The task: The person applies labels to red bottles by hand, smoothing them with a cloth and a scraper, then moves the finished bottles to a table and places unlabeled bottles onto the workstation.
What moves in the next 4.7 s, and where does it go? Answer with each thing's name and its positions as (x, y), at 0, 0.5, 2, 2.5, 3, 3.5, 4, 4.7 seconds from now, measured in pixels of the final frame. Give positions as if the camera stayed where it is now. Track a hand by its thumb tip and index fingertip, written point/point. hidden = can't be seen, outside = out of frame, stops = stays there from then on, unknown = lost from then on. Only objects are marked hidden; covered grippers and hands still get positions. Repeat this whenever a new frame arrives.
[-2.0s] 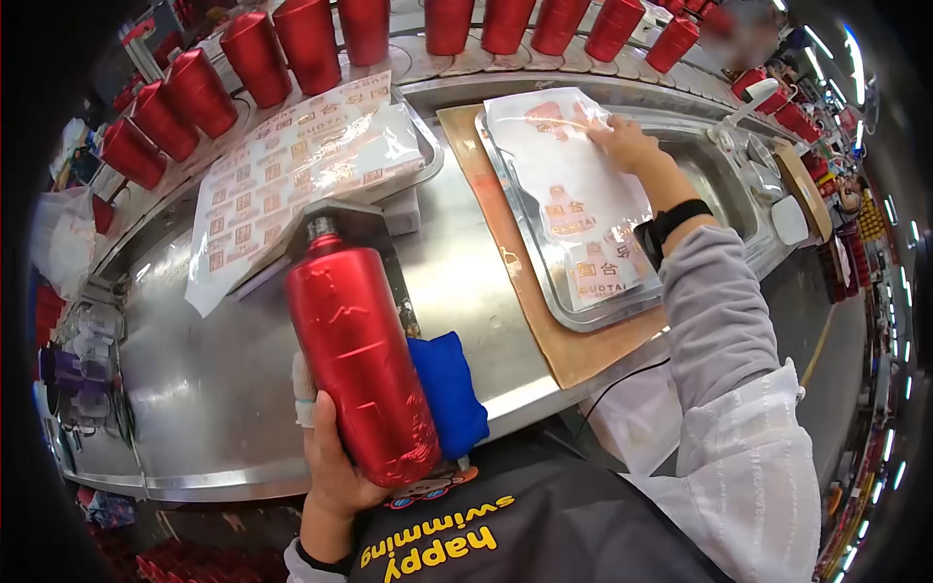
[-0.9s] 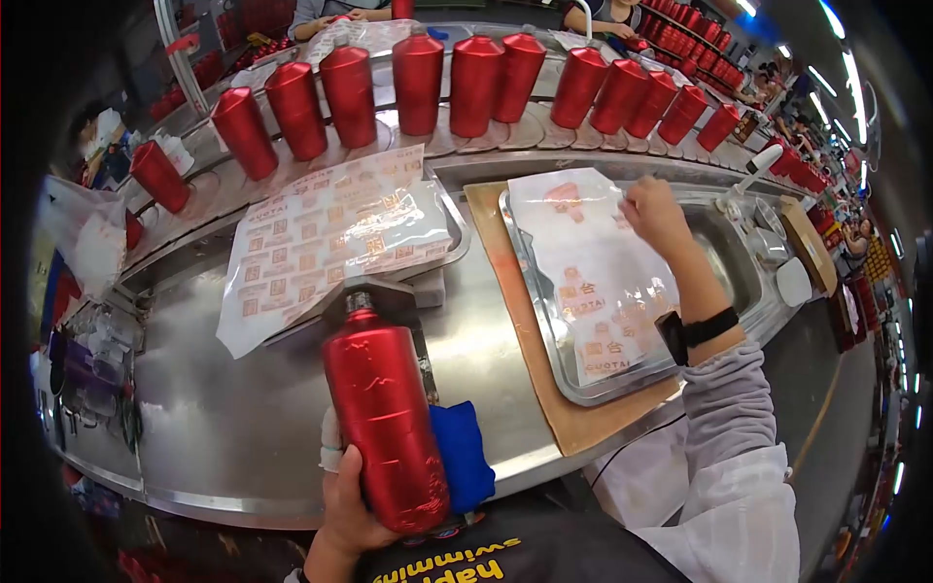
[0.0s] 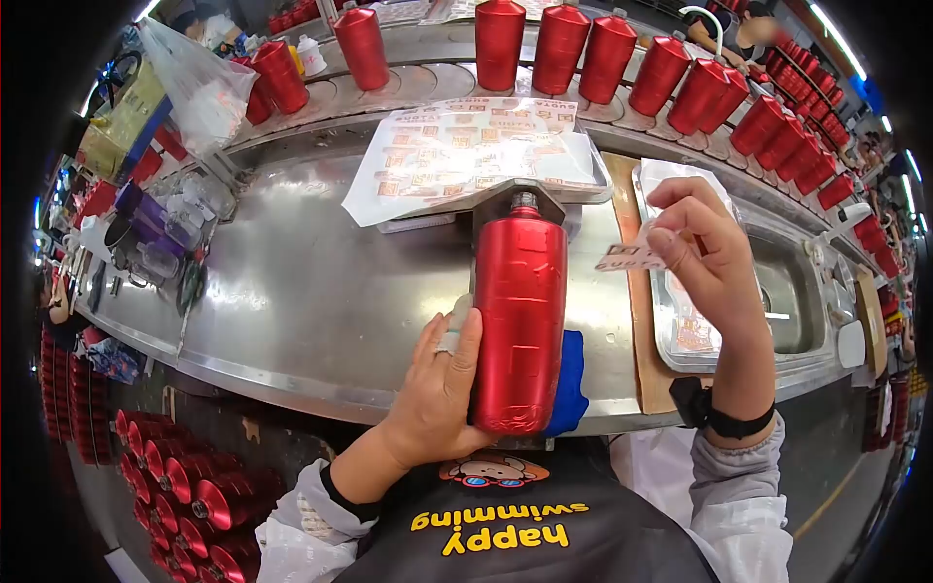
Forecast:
large gold GUOTAI label: (633, 255) (530, 290) (514, 276) (524, 274) (519, 269) (516, 268) (518, 275) (520, 277)
left hand: (513, 418)/(479, 308) (506, 294)/(471, 233) (511, 281)/(470, 220) (508, 279)/(474, 222) (493, 270)/(473, 222) (495, 239)/(481, 210) (516, 221)/(502, 202) (529, 228)/(505, 205)
right hand: (650, 237)/(662, 234) (541, 249)/(551, 248) (526, 233)/(541, 237) (568, 232)/(566, 204) (552, 279)/(552, 232) (550, 263)/(549, 228) (549, 255)/(545, 233) (550, 255)/(547, 230)

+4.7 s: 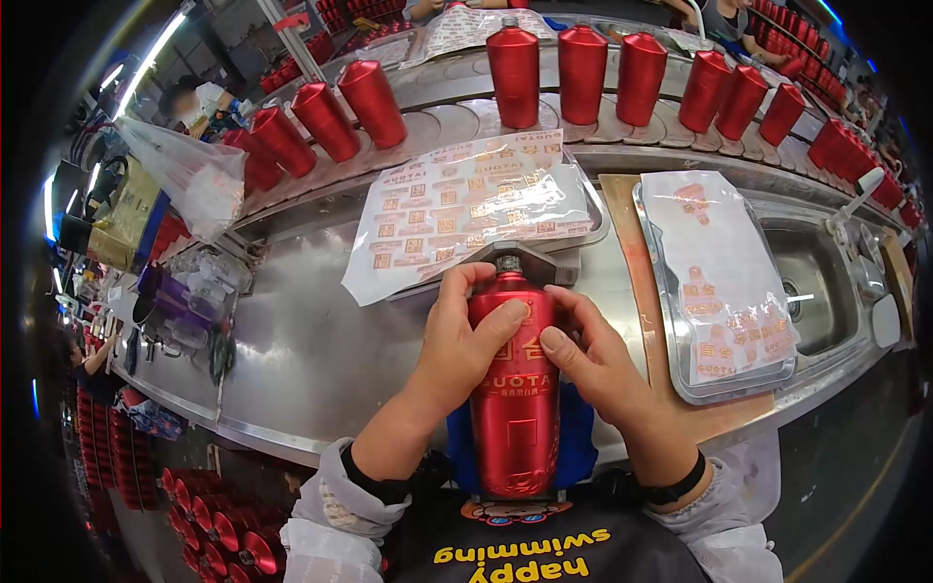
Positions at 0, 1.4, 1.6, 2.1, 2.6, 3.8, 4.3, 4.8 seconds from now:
red bottle: (513, 382) (506, 397) (507, 392) (509, 387) (506, 386) (510, 376) (512, 375) (500, 418)
yellow scraper: hidden (547, 358) (556, 357) (595, 343) hidden hidden hidden hidden
left hand: (518, 307)/(496, 275) (486, 396)/(483, 326) (488, 402)/(483, 336) (473, 345)/(468, 292) (475, 363)/(465, 299) (493, 358)/(469, 288) (493, 354)/(472, 288) (516, 444)/(530, 377)
right hand: (543, 334)/(546, 293) (542, 331)/(541, 310) (557, 325)/(554, 315) (609, 316)/(601, 294) (497, 348)/(543, 274) (517, 342)/(529, 275) (521, 369)/(559, 284) (536, 387)/(535, 307)

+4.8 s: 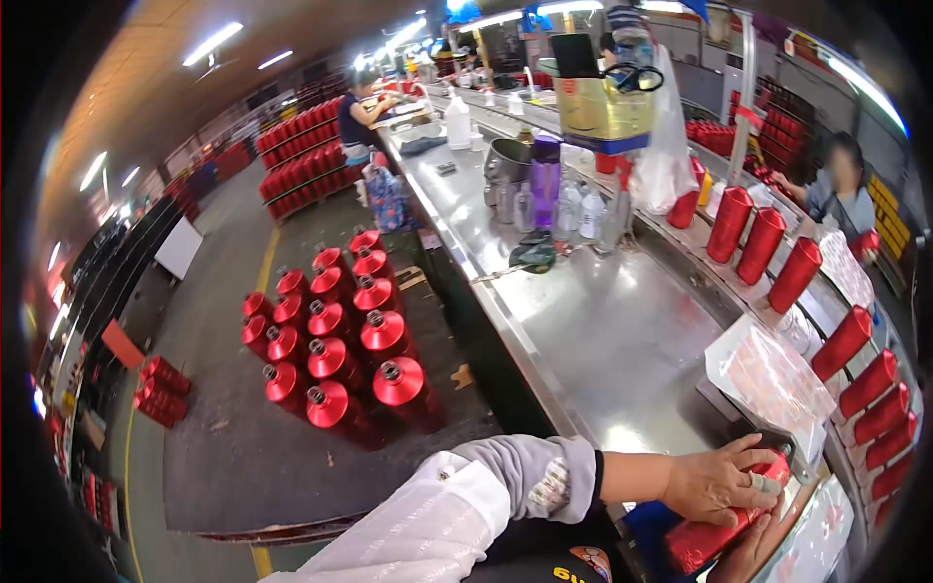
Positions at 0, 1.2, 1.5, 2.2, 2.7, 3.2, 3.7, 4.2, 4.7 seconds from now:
red bottle: (726, 513) (747, 517) (735, 512) (736, 507) (749, 510) stops
large gold GUOTAI label: hidden (764, 505) (752, 498) (752, 489) (765, 490) stops
left hand: (729, 531)/(768, 506) (763, 503)/(773, 449) (764, 489)/(764, 446) (756, 477)/(763, 441) (739, 514)/(763, 496) (746, 513)/(755, 506) (739, 503)/(765, 472) (733, 529)/(762, 489) (726, 532)/(756, 513)
right hand: (770, 511)/(782, 481) (770, 524)/(780, 505) (767, 503)/(773, 486) (776, 520)/(779, 510) (764, 528)/(767, 514) (783, 531)/(789, 517) (743, 527)/(766, 493) (743, 540)/(773, 508) (741, 541)/(769, 506)

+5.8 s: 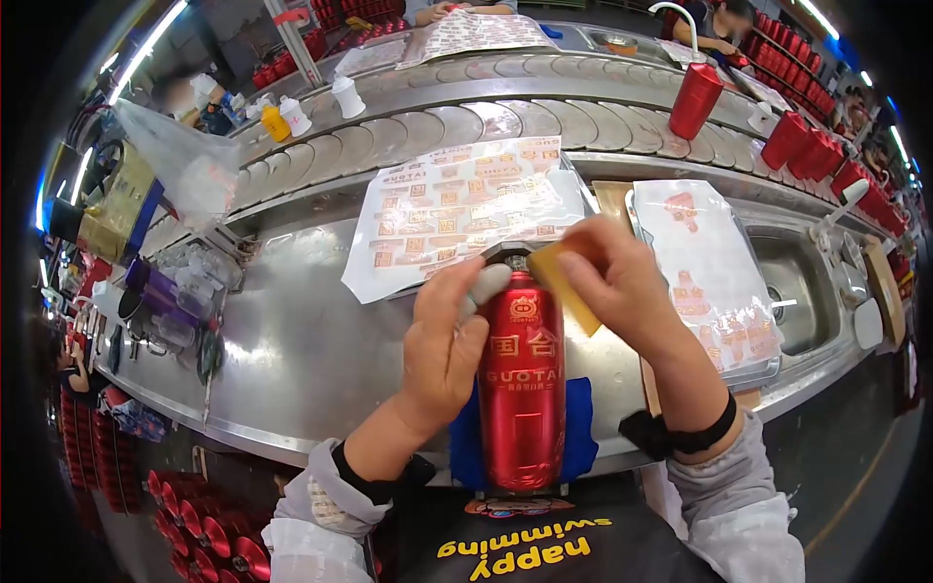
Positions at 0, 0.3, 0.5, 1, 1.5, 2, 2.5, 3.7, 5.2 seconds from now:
red bottle: (520, 376) (521, 385) (520, 383) (522, 390) (512, 405) (504, 389) (522, 382) (511, 364) (517, 392)
small square gold label: hidden hidden hidden hidden hidden hidden hidden (563, 183) (536, 433)
yellow scraper: (566, 284) (589, 321) (580, 299) (566, 381) (598, 350) (540, 416) (578, 377) hidden hidden
left hand: (480, 318)/(479, 266) (515, 311)/(523, 255) (481, 328)/(461, 266) (525, 435)/(503, 326) (557, 410)/(562, 356) (526, 477)/(482, 389) (535, 484)/(488, 391) (515, 459)/(540, 401) (521, 451)/(470, 355)
right hand: (561, 267)/(564, 251) (582, 291)/(577, 280) (572, 284)/(575, 272) (566, 347)/(562, 334) (606, 327)/(605, 316) (543, 409)/(545, 389) (581, 350)/(579, 341) (578, 185)/(561, 186) (540, 437)/(551, 429)

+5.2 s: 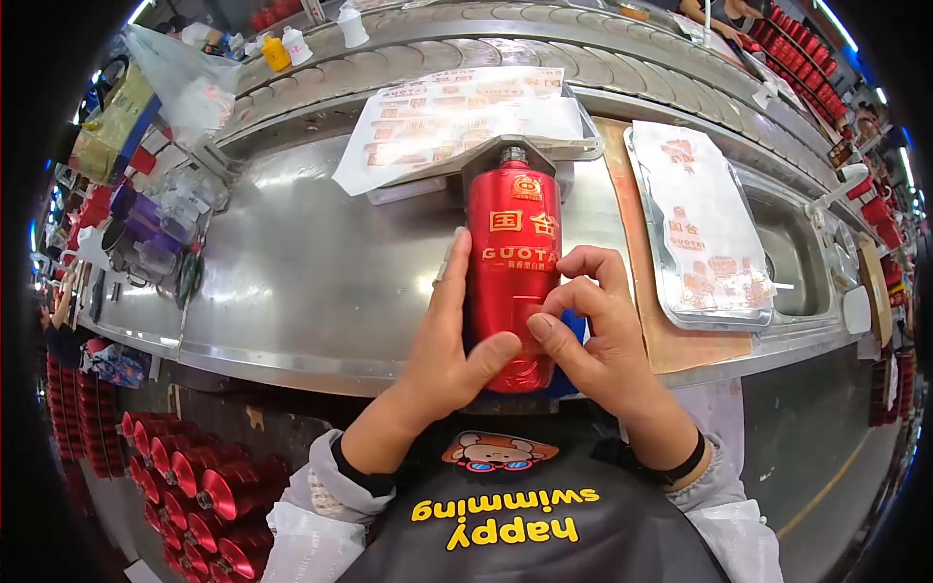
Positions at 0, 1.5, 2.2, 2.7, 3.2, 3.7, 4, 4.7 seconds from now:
left hand: (514, 335)/(461, 237) (542, 333)/(462, 226) (535, 299)/(465, 219) (527, 314)/(467, 229) (528, 314)/(468, 231) (528, 293)/(465, 218) (529, 321)/(466, 226) (508, 292)/(465, 222)
right hand: (534, 326)/(547, 317) (552, 330)/(564, 307) (550, 326)/(566, 305) (541, 344)/(567, 309) (538, 345)/(568, 308) (542, 343)/(568, 307) (537, 347)/(568, 305) (543, 338)/(568, 303)

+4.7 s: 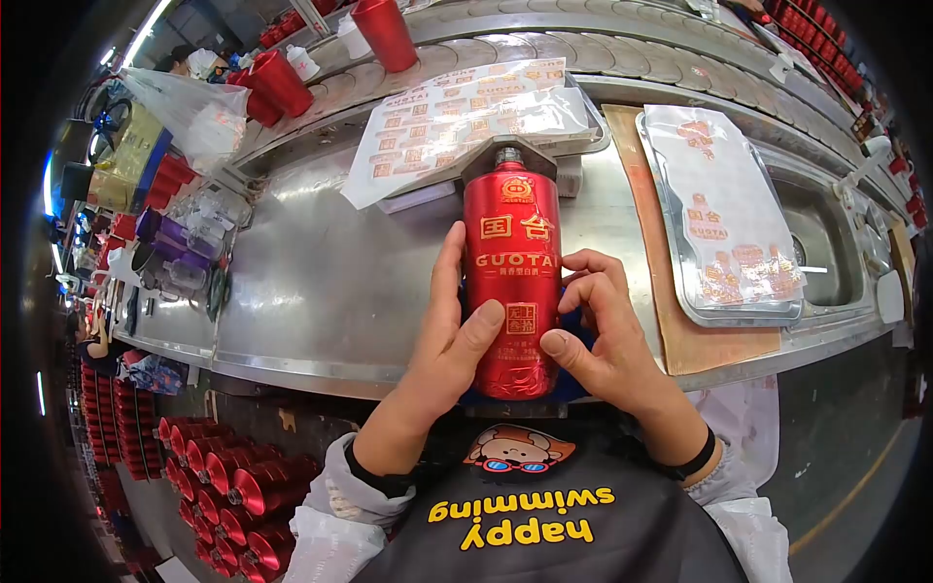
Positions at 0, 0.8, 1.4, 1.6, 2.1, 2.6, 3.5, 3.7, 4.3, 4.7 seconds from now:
large gold GUOTAI label: (516, 229) (516, 232) (513, 250) stops
red bottle: (383, 31) (383, 31) (383, 31) (383, 31) (605, 2) (672, 29) (267, 129) (279, 148) (284, 126) (284, 126)
red bottle: hidden hidden hidden (228, 85) (228, 85) (311, 70) (225, 156) (236, 169) (252, 165) hidden
red bottle: hidden hidden hidden hidden (244, 50) (244, 50) (244, 50) (244, 50) (244, 50) outside
red bottle: hidden hidden hidden hidden hidden (226, 79) (226, 79) (226, 79) (226, 79) (347, 25)
left hand: (497, 300)/(459, 229) (520, 335)/(458, 242) (299, 51)/(313, 44) (303, 2)/(309, 5) (263, 52)/(271, 52) (297, 28)/(285, 33) (213, 108)/(207, 112) (220, 124)/(215, 129) (298, 3)/outside outside
right hand: (539, 345)/(568, 307) (531, 337)/(568, 299) (665, 124)/(643, 76) (600, 8)/outside outside outside/(727, 9) (269, 77)/(282, 64) (265, 115)/(275, 100) outside outside

